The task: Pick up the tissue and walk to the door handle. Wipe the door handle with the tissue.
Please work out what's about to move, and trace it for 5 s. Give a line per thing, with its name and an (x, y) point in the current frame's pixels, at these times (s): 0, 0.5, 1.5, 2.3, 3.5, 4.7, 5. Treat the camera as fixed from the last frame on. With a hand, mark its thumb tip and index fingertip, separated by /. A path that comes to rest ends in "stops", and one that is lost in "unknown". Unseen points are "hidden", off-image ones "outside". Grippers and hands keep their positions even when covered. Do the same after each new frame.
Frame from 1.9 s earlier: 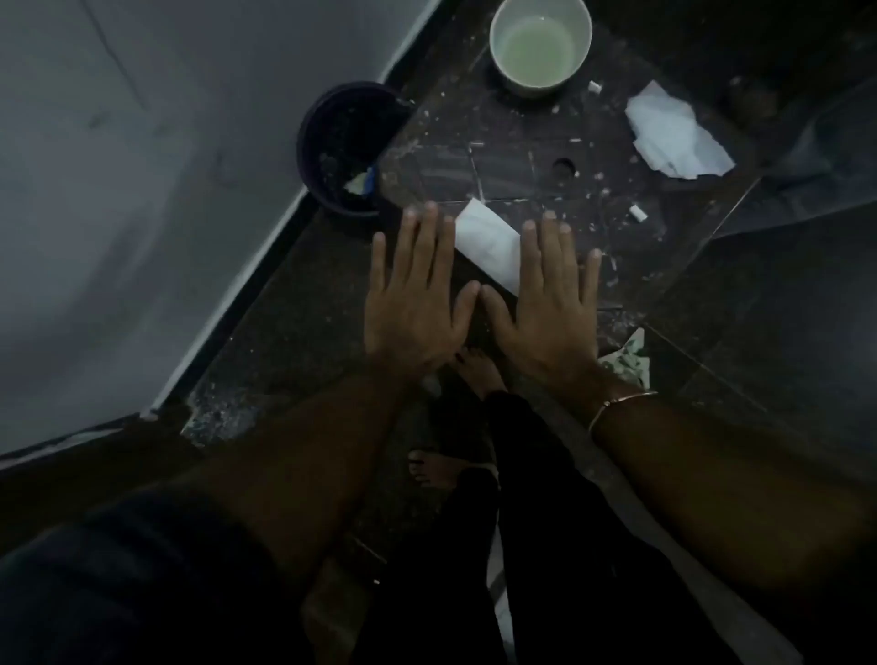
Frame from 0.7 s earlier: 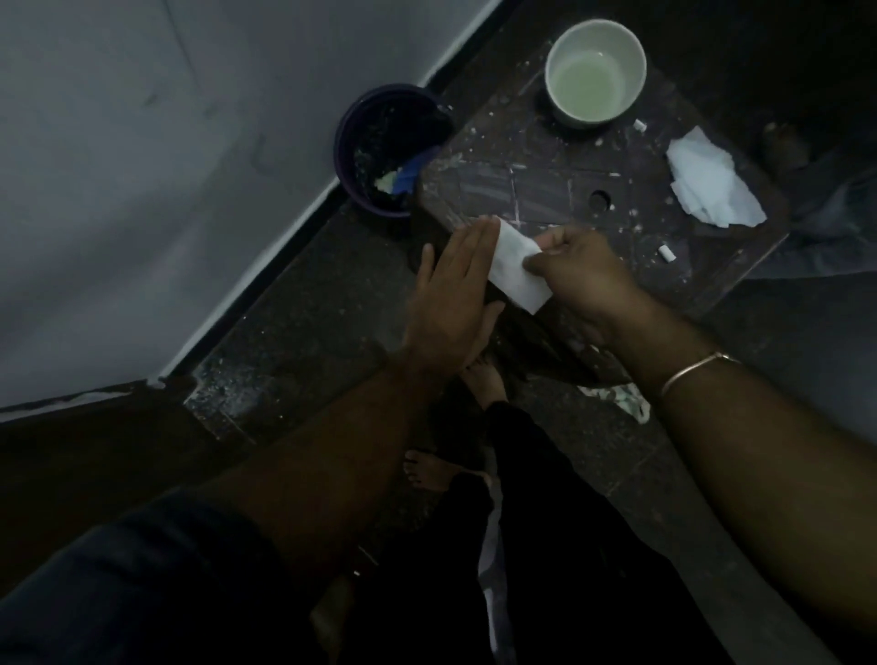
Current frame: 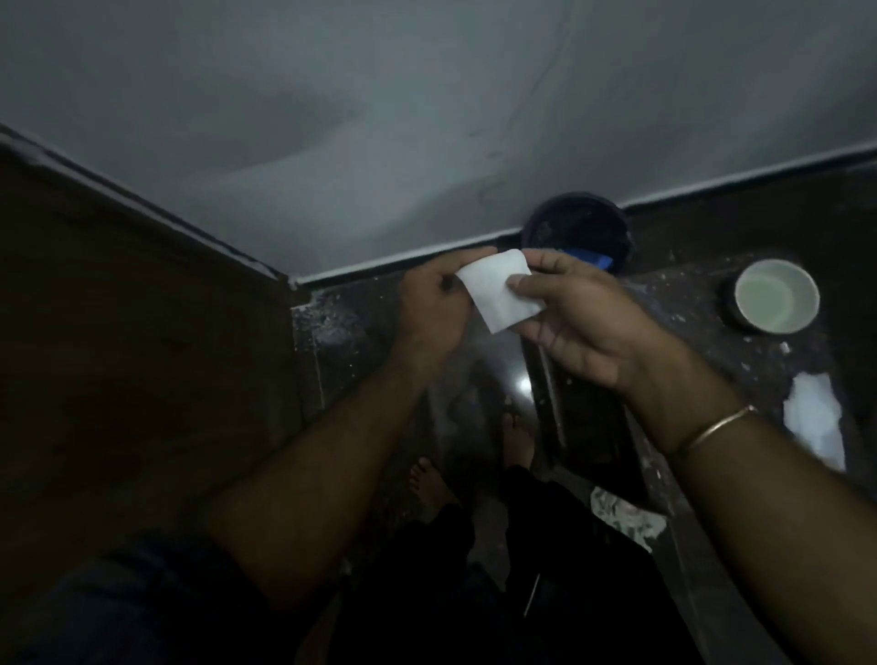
folded white tissue: (500, 289) (195, 208) outside outside outside outside outside
left hand: (482, 282)/(483, 254) (193, 201)/(176, 163) outside outside outside outside outside
right hand: (510, 283)/(500, 264) (219, 205)/(206, 166) outside outside outside outside outside

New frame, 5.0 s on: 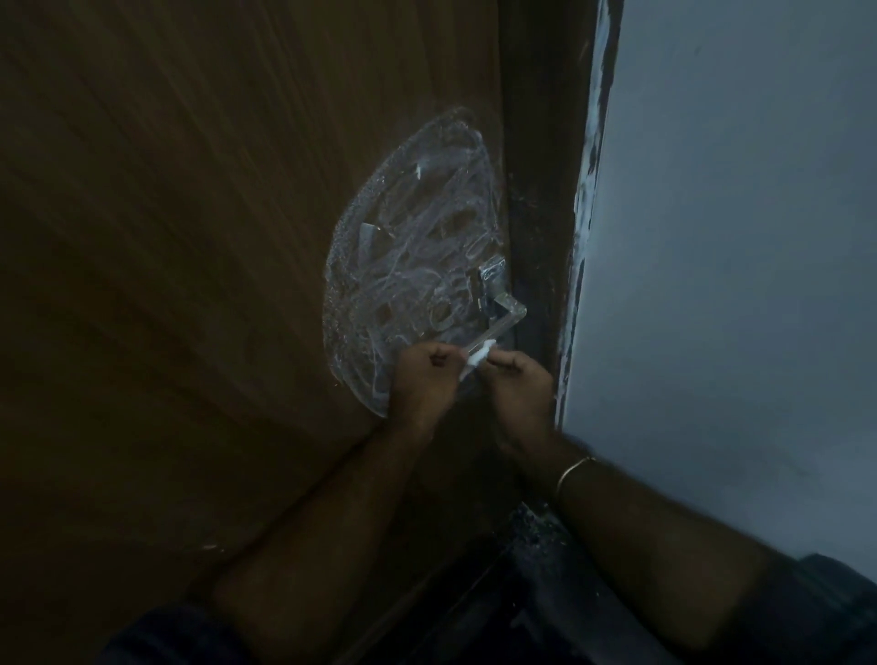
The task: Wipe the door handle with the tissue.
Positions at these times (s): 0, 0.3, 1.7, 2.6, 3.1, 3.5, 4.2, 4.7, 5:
folded white tissue: (480, 355) (476, 351) (494, 338) (511, 328) (517, 323) (517, 310) (486, 337) (510, 313) (507, 313)
left hand: (461, 349)/(470, 355) (463, 346)/(466, 352) (476, 347)/(477, 342) (474, 344)/(473, 341) (474, 341)/(471, 343) (478, 344)/(473, 345) stops
right hand: (480, 369)/(481, 358) (483, 360)/(472, 342) (503, 340)/(489, 326) (514, 329)/(509, 318) (521, 317)/(525, 307) (525, 320)/(518, 302) (494, 363)/(482, 342) (517, 334)/(507, 317) (513, 333)/(509, 325)

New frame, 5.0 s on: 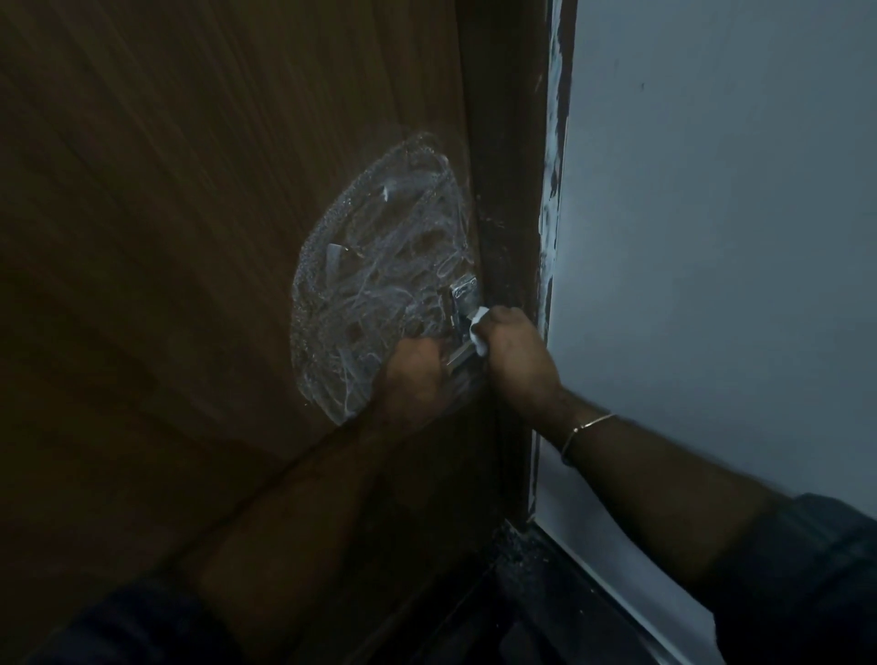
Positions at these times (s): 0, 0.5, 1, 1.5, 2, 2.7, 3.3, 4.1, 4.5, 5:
folded white tissue: (478, 330) (475, 312) (486, 326) (474, 346) (467, 353) (450, 368) (472, 377) (459, 338) stops
left hand: (451, 363)/(444, 361) (447, 358)/(444, 357) (455, 363)/(446, 363) (451, 361)/(450, 361) (450, 362)/(447, 361) (435, 367)/(436, 378) (452, 364)/(453, 362) (442, 363)/(448, 354) stops
right hand: (485, 350)/(481, 341) (476, 326)/(468, 319) (495, 340)/(488, 318) (480, 353)/(468, 338) (469, 364)/(457, 348) (447, 381)/(434, 362) (472, 384)/(472, 368) (453, 352)/(456, 345) (469, 351)/(473, 341) (476, 354)/(474, 345)

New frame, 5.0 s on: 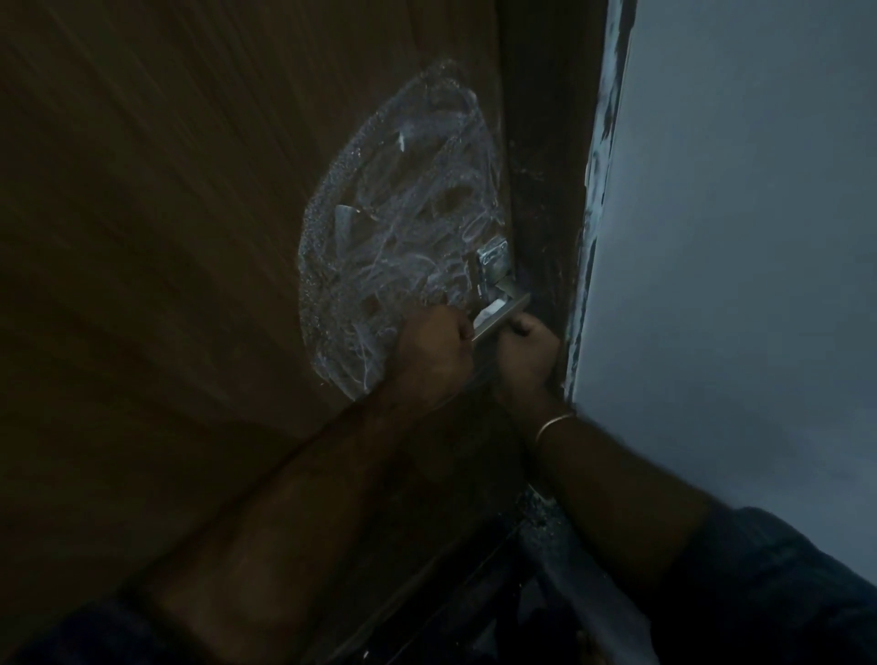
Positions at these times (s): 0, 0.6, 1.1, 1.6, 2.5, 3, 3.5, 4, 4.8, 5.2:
folded white tissue: (489, 313) (481, 309) (484, 314) (499, 307) (516, 298) (516, 276) (515, 277) (508, 263) (489, 247) (493, 246)
right hand: (506, 326)/(502, 315) (492, 312)/(493, 306) (492, 323)/(492, 319) (511, 313)/(520, 302) (505, 317)/(507, 290) (526, 301)/(518, 276) (532, 296)/(518, 273) (509, 267)/(509, 251) (504, 272)/(493, 255) (503, 274)/(492, 250)

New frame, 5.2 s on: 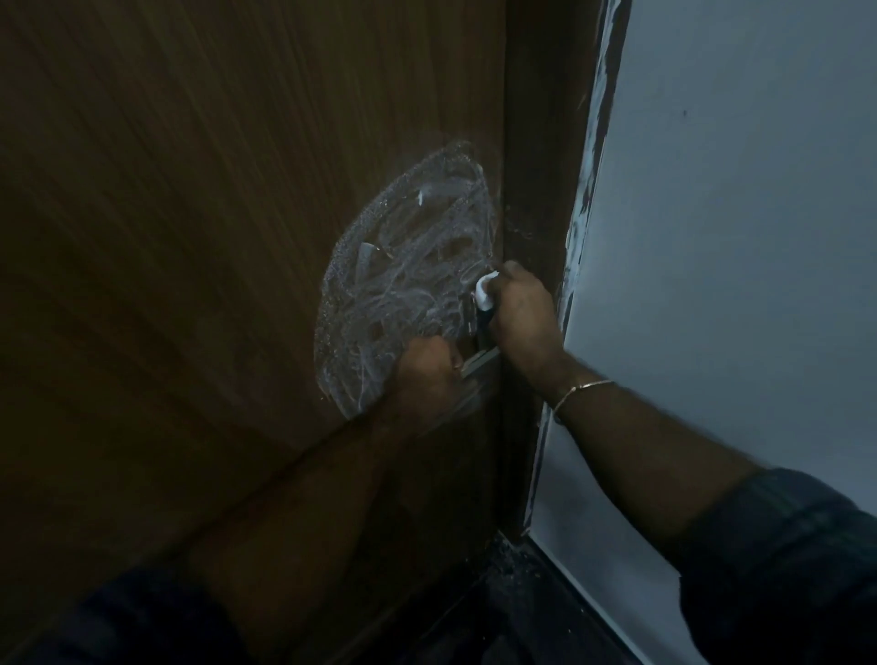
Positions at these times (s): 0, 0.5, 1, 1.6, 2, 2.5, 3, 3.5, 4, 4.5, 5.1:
folded white tissue: (485, 291) (478, 298) (508, 351) (476, 382) (477, 379) (465, 384) (474, 385) (473, 382) (473, 394) (489, 404) (488, 391)
left hand: (457, 365)/(458, 364) (451, 362)/(455, 362) (448, 376)/(457, 359) (465, 383)/(461, 361) (462, 373)/(452, 359) (471, 366)/(475, 358) (447, 368)/(464, 363) (457, 377)/(475, 380) (429, 347)/(441, 347) (465, 340)/(458, 315) (498, 383)/(490, 347)
right hand: (492, 315)/(484, 294) (489, 313)/(481, 293) (511, 364)/(498, 343) (514, 377)/(487, 374) (504, 388)/(488, 369) (488, 385)/(476, 368) (480, 386)/(482, 344) (470, 380)/(463, 387) (503, 380)/(501, 387) (489, 385)/(471, 381) (492, 365)/(473, 365)

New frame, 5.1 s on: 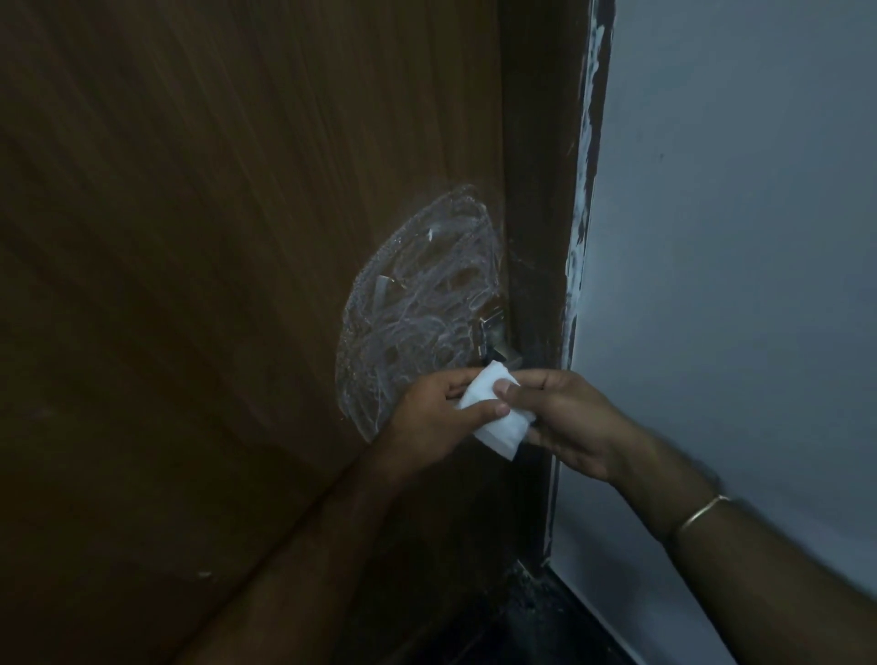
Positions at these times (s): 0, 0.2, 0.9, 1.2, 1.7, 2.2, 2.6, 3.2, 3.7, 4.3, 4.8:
folded white tissue: (496, 409) (500, 404) (506, 387) (523, 334) (479, 340) (479, 342) (493, 306) (478, 349) (476, 335) (496, 306) (478, 340)
left hand: (504, 401)/(498, 368) (505, 399)/(492, 357) (504, 380)/(501, 373) (489, 365)/(489, 367) (481, 383)/(484, 390) (475, 383)/(484, 386) stops
right hand: (499, 384)/(482, 384) (496, 376)/(493, 377) (506, 367)/(497, 366) (531, 332)/(528, 323) (488, 351)/(482, 341) (491, 346)/(480, 337) (497, 327)/(492, 308) (495, 372)/(485, 354) (501, 355)/(492, 342) (503, 335)/(492, 306) (492, 361)/(484, 344)

